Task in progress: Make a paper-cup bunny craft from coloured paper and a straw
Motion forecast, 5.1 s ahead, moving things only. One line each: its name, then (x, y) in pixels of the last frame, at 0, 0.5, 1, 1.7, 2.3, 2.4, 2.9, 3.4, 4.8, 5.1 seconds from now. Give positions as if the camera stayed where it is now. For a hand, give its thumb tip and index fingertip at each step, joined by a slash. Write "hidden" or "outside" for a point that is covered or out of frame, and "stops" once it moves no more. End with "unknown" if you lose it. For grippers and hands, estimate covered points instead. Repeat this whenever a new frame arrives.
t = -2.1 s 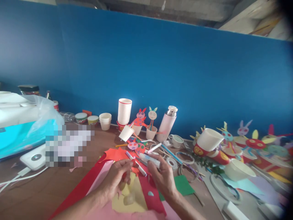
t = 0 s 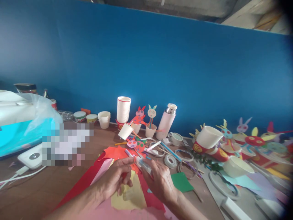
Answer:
left hand: (132, 168)/(138, 160) (130, 174)/(138, 162) (130, 174)/(138, 161) (133, 169)/(139, 158) (133, 170)/(139, 160) (133, 171)/(140, 160) (131, 174)/(140, 164) (131, 175)/(140, 163) (131, 171)/(138, 163) (131, 172)/(137, 164)

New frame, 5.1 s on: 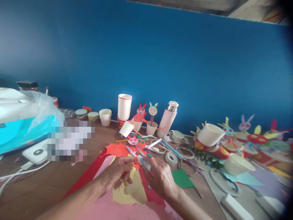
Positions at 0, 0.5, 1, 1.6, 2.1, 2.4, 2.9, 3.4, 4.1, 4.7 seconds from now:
small clear glue bottle: (145, 163) (142, 165) (142, 165) (143, 163) (144, 165) (147, 157) (142, 157) (139, 160) (153, 148) (152, 151)
small orange paper cutout: (136, 159) (134, 159) (134, 158) (134, 158) (132, 158) (129, 156) (137, 160) (135, 161) (129, 153) (129, 153)
left hand: (132, 168)/(138, 160) (131, 170)/(140, 161) (131, 169)/(140, 159) (133, 164)/(137, 160) (131, 156)/(132, 165) (130, 156)/(131, 160) (137, 161)/(138, 167) (138, 163)/(140, 168) (130, 154)/(131, 160) (130, 155)/(130, 157)
right hand: (145, 166)/(143, 161) (143, 169)/(141, 163) (143, 169)/(140, 163) (145, 167)/(141, 163) (145, 168)/(141, 163) (147, 161)/(145, 157) (145, 160)/(143, 160) (139, 168)/(139, 168) (154, 153)/(153, 150) (153, 155)/(152, 150)

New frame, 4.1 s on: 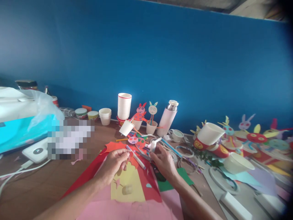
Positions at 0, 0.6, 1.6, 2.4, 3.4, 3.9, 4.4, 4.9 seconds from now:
paper cup with straw and red bunny body: (126, 128) (126, 128) (126, 128) (126, 128) (127, 128) (126, 127) (124, 135) (121, 144)
small orange paper cutout: (129, 152) (129, 152) (129, 153) (135, 166) hidden hidden hidden (151, 147)
left hand: (130, 153)/(130, 159) (129, 154)/(130, 156) (130, 155)/(131, 157) (135, 169)/(135, 172) (127, 129)/(121, 123) (128, 129)/(124, 125) (127, 135)/(124, 131) (124, 147)/(120, 139)
right hand: (153, 152)/(152, 149) (152, 153)/(152, 149) (157, 150)/(157, 145) (142, 168)/(138, 170) (139, 172)/(135, 175) (138, 171)/(134, 173) (140, 168)/(137, 170) (152, 150)/(151, 155)

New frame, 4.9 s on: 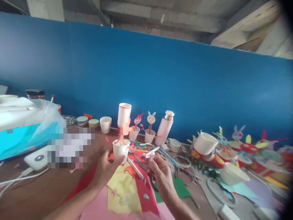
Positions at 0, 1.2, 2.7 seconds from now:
paper cup with straw and red bunny body: (121, 152) (124, 156) (123, 158)
left hand: (123, 155)/(119, 147) (127, 161)/(120, 151) (127, 162)/(122, 154)
right hand: (150, 158)/(149, 163) (151, 157)/(153, 162) (150, 156)/(147, 154)

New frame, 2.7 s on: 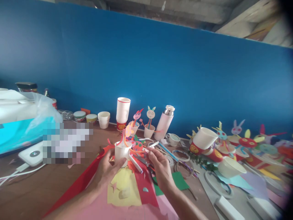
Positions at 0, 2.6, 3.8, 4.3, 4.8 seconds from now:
paper cup with straw and red bunny body: (122, 153) (119, 150) (121, 145) stops
small orange paper cutout: (146, 150) (144, 156) (138, 161) (137, 162) (136, 164)
left hand: (126, 157)/(121, 149) (119, 156)/(114, 147) (119, 153)/(116, 148) (115, 150)/(114, 147) (120, 154)/(121, 156)
right hand: (150, 151)/(147, 149) (145, 157)/(144, 156) (142, 160)/(138, 167) (141, 162)/(139, 169) (138, 164)/(137, 169)

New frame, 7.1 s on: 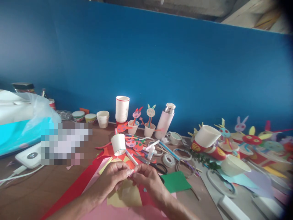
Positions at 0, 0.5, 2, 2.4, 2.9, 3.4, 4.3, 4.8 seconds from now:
small orange paper cutout: (131, 172) (131, 174) (132, 174) (129, 171) (131, 173) (130, 173) (131, 173) (118, 172)
left hand: (134, 170)/(131, 177) (133, 177)/(130, 182) (131, 176)/(130, 177) (130, 168)/(127, 172) (131, 169)/(127, 175) (127, 173)/(126, 177) (128, 173)/(126, 178) (122, 154)/(126, 160)
right hand: (132, 174)/(132, 177) (131, 174)/(133, 175) (135, 176)/(133, 175) (139, 165)/(135, 166) (133, 172)/(135, 177) (133, 173)/(135, 178) (134, 172)/(136, 177) (138, 165)/(140, 171)

